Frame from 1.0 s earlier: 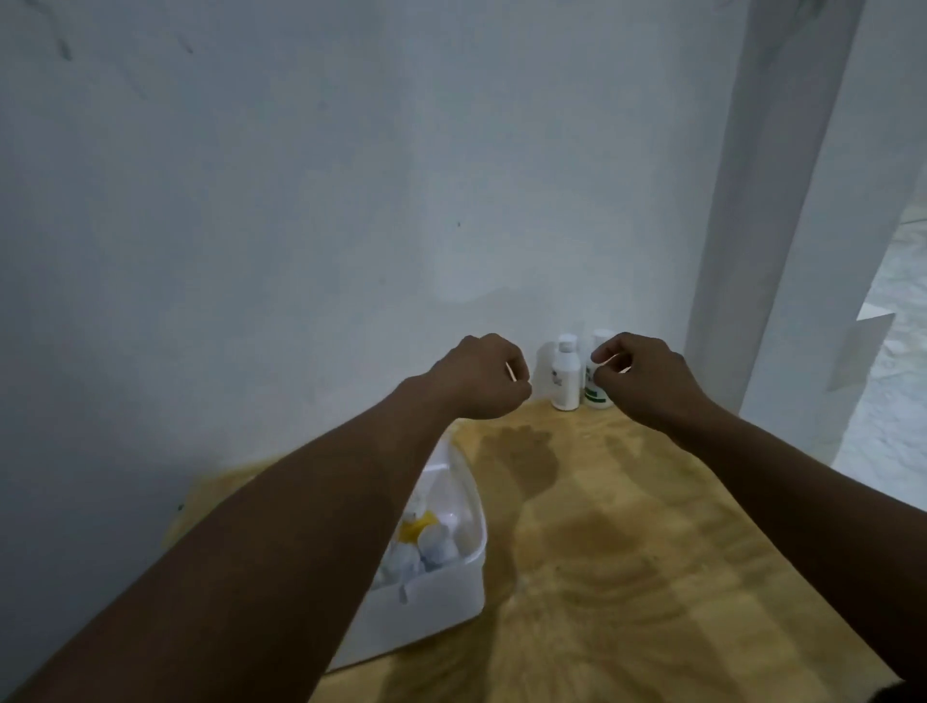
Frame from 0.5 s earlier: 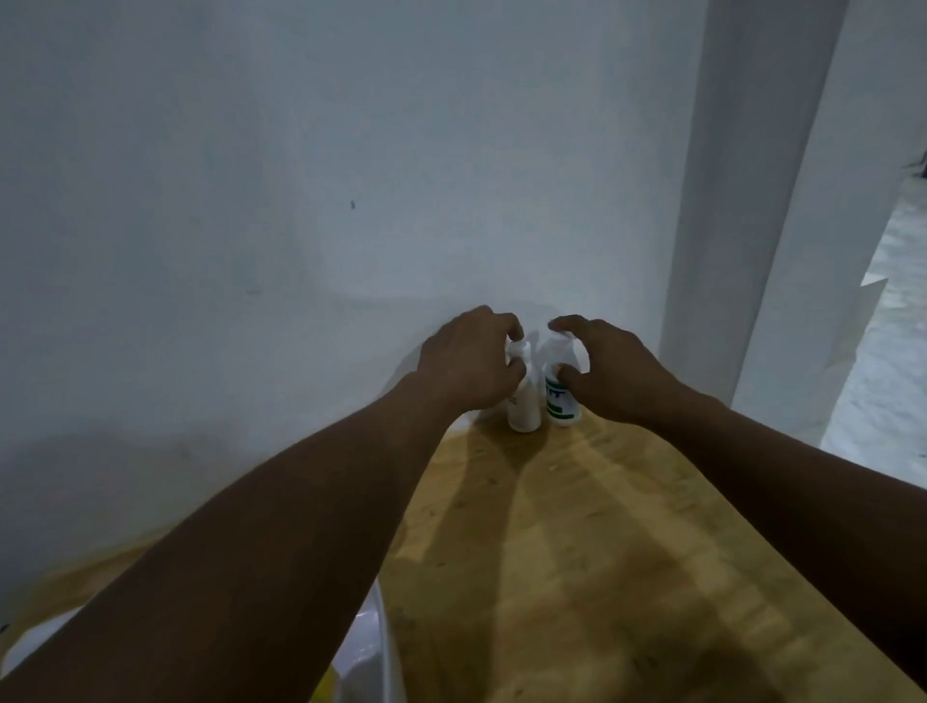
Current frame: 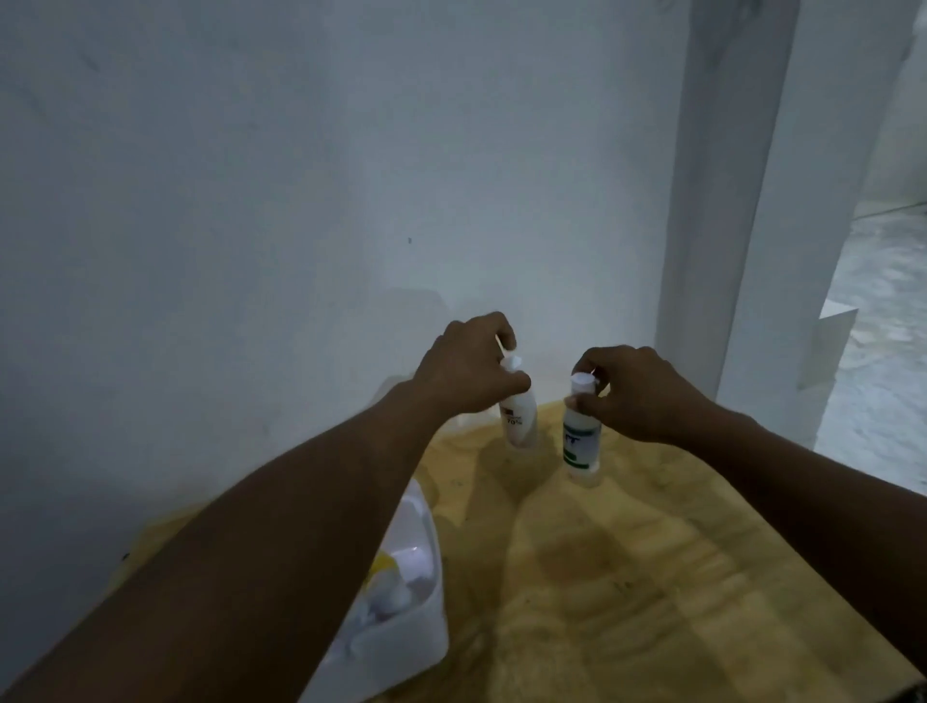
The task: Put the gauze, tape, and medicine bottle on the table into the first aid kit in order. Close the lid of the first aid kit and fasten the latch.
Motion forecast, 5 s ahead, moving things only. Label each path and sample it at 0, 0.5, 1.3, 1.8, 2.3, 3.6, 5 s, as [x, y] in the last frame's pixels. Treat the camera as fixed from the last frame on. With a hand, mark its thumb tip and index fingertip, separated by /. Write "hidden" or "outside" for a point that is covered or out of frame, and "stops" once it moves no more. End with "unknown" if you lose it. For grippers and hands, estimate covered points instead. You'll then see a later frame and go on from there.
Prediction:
white medicine bottle with red label mark: [517, 404] [329, 431] [337, 528] [343, 538] [344, 542] [361, 532] hidden
white medicine bottle with green label: [581, 429] [388, 397] [389, 514] [388, 521] [392, 531] [416, 515] hidden
first aid kit with clear lid and red latch: [391, 616] [391, 616] [391, 616] [391, 616] [391, 616] [368, 579] [345, 566]
left hand: [524, 381]/[513, 351] [322, 379]/[322, 365] [339, 515]/[339, 497] [349, 526]/[344, 511] [348, 532]/[345, 521] [218, 488]/[235, 501] [201, 526]/[223, 528]
right hand: [565, 398]/[575, 381] [369, 351]/[388, 331] [374, 522]/[372, 492] [366, 519]/[373, 490] [370, 526]/[374, 504] [399, 438]/[395, 449] [385, 469]/[377, 454]

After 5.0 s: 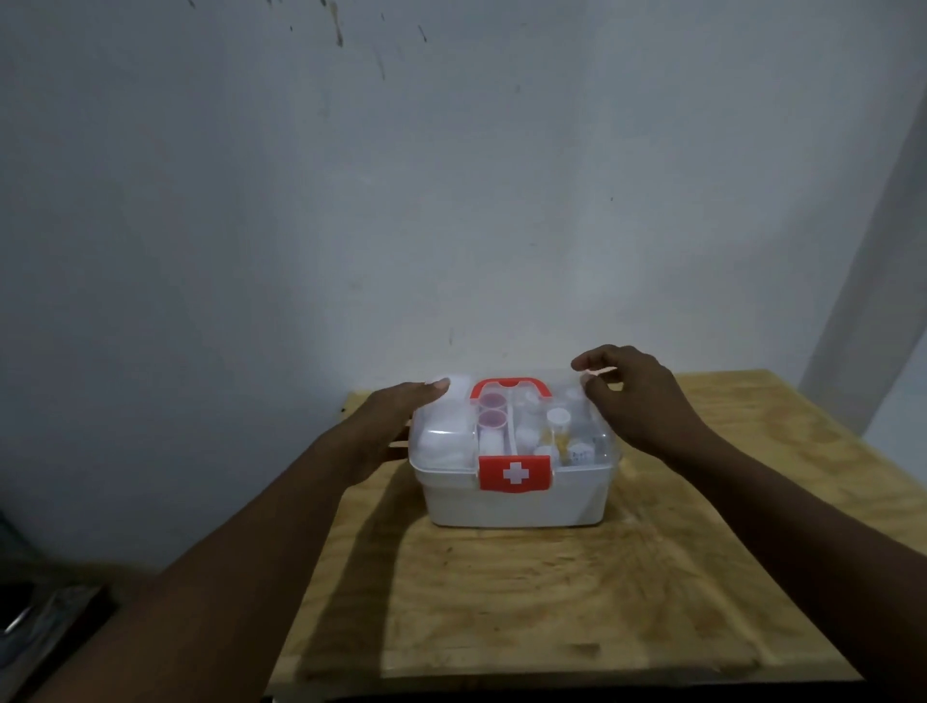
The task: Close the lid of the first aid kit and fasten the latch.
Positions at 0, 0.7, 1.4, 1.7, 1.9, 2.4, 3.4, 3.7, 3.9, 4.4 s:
first aid kit with clear lid and red latch: [514, 451] [554, 416] [555, 413] [549, 412] [552, 411] [553, 411] [556, 405] [567, 405] [580, 403] [588, 397]
left hand: [450, 381]/[445, 394] [493, 348]/[492, 364] [514, 346]/[510, 331] [506, 345]/[507, 339] [511, 351]/[510, 343] [507, 368]/[506, 350] [497, 377]/[467, 369] [540, 397]/[490, 376] [554, 399]/[504, 373] [551, 394]/[489, 352]
right hand: [584, 372]/[575, 361] [581, 353]/[585, 338] [581, 355]/[585, 358] [559, 399]/[580, 365] [555, 420]/[582, 371] [554, 421]/[587, 372] [577, 413]/[633, 354] [611, 393]/[637, 371] [621, 389]/[653, 368] [624, 400]/[693, 351]

